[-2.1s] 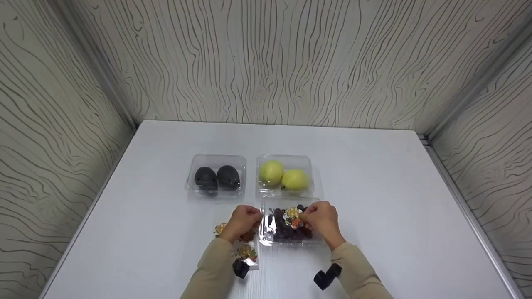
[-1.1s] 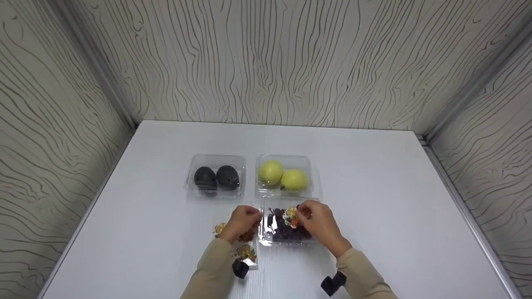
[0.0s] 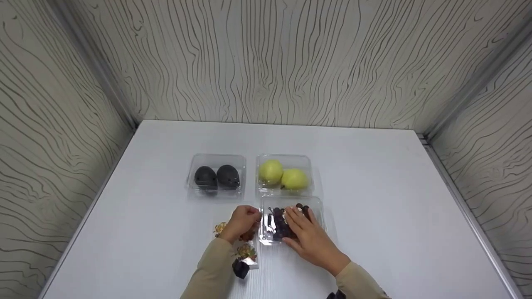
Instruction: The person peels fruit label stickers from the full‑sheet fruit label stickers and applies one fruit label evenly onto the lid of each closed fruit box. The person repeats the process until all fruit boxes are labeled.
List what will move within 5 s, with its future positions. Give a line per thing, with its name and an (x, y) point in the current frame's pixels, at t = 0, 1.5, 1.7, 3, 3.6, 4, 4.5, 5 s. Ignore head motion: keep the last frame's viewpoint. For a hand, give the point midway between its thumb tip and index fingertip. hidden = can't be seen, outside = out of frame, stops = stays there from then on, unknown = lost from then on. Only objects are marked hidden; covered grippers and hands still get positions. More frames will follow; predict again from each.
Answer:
right hand: (291, 233) (295, 225) (300, 225) (304, 235) (292, 230) (299, 226) (298, 226) (295, 236)

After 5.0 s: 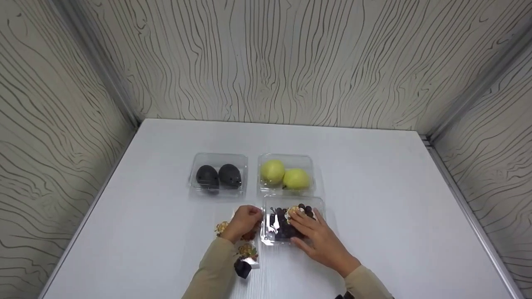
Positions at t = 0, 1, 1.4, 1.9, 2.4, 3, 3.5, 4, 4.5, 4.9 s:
clear plastic box of dark grapes: (293, 222) (293, 222) (293, 222) (298, 224) (307, 226) (313, 225) (328, 221) (342, 218) (351, 213) (351, 213)
colorful fruit label sticker: (294, 214) (296, 217) (296, 217) (300, 218) (310, 221) (318, 220) (332, 217) (347, 214) (355, 209) (356, 208)
left hand: (269, 223) (269, 223) (269, 222) (274, 225) (282, 228) (284, 229) (275, 228) stops
right hand: (296, 237) (314, 231) (324, 221) (332, 222) (339, 225) (346, 224) (361, 222) (376, 219) (385, 215) (387, 218)

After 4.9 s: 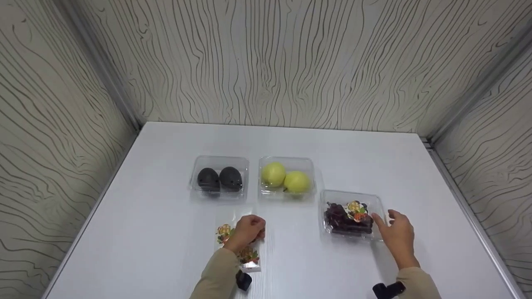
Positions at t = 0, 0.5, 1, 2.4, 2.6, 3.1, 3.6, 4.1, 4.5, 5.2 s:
clear plastic box of dark grapes: (352, 216) (351, 216) (352, 215) (355, 199) (354, 197) (355, 191) (356, 184) stops
colorful fruit label sticker: (357, 211) (356, 211) (356, 209) (358, 195) (358, 193) (359, 186) (359, 179) (358, 176) stops
left hand: (272, 231) (272, 231) (271, 232) (270, 231) (269, 230) (269, 228) (263, 226) (247, 224) (238, 225) (228, 223)
right hand: (388, 221) (388, 231) (389, 227) (393, 217) (392, 215) (393, 208) (394, 201) (393, 198) (394, 199) (378, 212)

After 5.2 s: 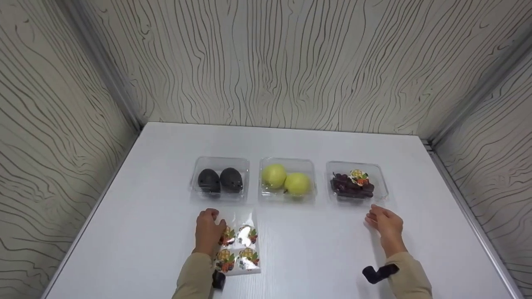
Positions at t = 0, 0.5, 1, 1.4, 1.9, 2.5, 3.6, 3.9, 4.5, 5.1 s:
clear plastic box of two yellow pears: (287, 179) (287, 179) (287, 179) (287, 179) (287, 179) (287, 179) (289, 187) (289, 191) stops
left hand: (228, 224) (224, 222) (230, 218) (256, 214) (268, 205) (269, 200) (271, 211) (272, 215) (267, 221) (246, 220)
right hand: (379, 214) (353, 216) (333, 211) (325, 208) (323, 204) (321, 202) (323, 211) (325, 215) (327, 212) (325, 203)

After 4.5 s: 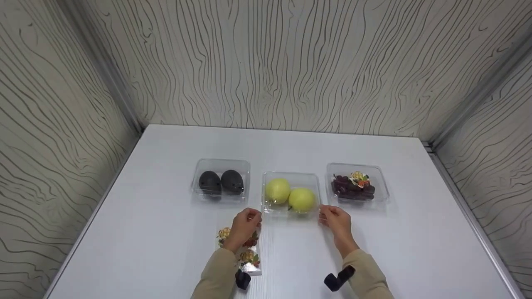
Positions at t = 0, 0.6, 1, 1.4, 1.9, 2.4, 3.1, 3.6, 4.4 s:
clear plastic box of two yellow pears: (291, 194) (290, 194) (290, 194) (291, 195) (293, 200) (294, 204) (295, 210) (296, 214) (296, 224)
left hand: (267, 223) (246, 222) (239, 220) (237, 219) (239, 219) (240, 219) (239, 218) stops
right hand: (328, 214) (326, 205) (324, 204) (325, 206) (328, 210) (330, 214) (331, 222) (331, 226) (330, 235)

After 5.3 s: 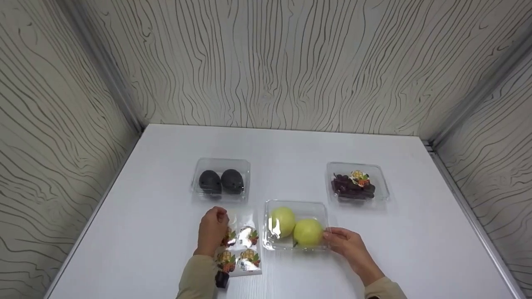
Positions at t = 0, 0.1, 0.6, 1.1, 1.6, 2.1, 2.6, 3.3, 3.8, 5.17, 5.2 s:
sheet of fruit label stickers: (239, 243) (239, 243) (238, 242) (238, 242) (235, 244) (234, 244) (233, 244) (232, 243) (232, 239) (238, 219) (238, 218)
left hand: (233, 222) (232, 224) (231, 228) (232, 231) (233, 234) (229, 232) (229, 234) (228, 229) (228, 227) (239, 212) (239, 211)
right hand: (330, 238) (331, 238) (333, 237) (333, 238) (333, 237) (338, 234) (339, 233) (343, 231) (341, 231) (337, 223) (337, 223)

